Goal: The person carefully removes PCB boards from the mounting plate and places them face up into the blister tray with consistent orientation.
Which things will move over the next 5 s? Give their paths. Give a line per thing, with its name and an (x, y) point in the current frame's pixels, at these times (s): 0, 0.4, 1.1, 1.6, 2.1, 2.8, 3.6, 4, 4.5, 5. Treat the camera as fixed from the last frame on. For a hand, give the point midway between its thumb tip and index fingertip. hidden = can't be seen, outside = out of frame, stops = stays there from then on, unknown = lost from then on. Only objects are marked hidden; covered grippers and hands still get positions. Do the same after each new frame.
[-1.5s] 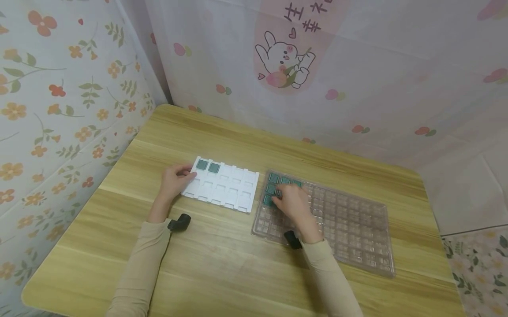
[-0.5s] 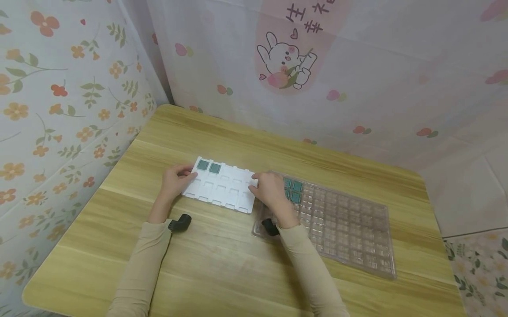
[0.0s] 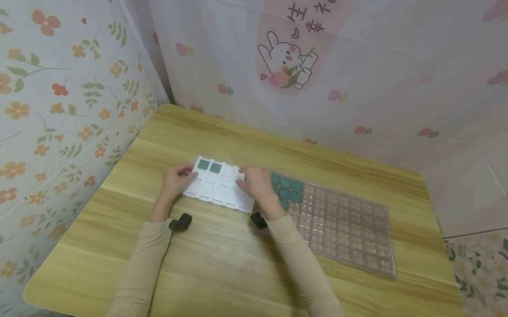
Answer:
small green square PCB board: (216, 167) (216, 167) (216, 167) (214, 167) (215, 167) (217, 166) (235, 169) (241, 169) (251, 173) (264, 181)
right hand: (240, 177) (229, 173) (218, 167) (220, 172) (220, 172) (223, 171) (239, 173) (245, 173) (255, 176) (268, 184)

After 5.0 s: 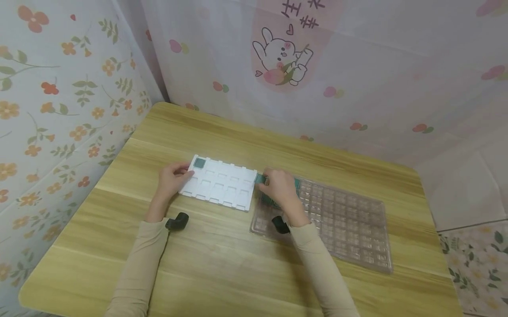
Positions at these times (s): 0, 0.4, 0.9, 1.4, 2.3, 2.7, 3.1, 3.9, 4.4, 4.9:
small green square PCB board: (260, 179) (270, 185) (284, 195) (291, 203) (291, 205) (291, 205) (290, 203) hidden hidden (291, 206)
right hand: (264, 182) (274, 187) (289, 197) (295, 204) (297, 208) (297, 208) (293, 204) (274, 191) (257, 183) (235, 175)

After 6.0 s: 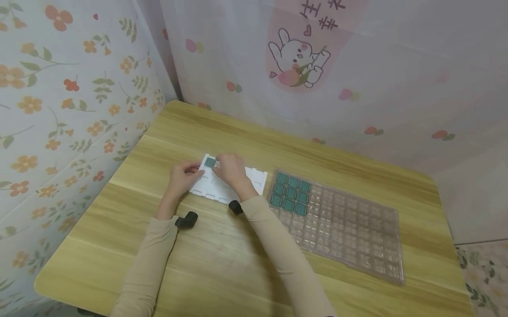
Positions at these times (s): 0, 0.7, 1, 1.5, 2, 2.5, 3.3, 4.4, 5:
small green square PCB board: (210, 162) (209, 162) (209, 162) (210, 161) (214, 161) (228, 164) (254, 177) (283, 203) (288, 215)
right hand: (217, 165) (214, 166) (214, 166) (214, 165) (219, 165) (232, 167) (258, 179) (285, 205) (291, 219)

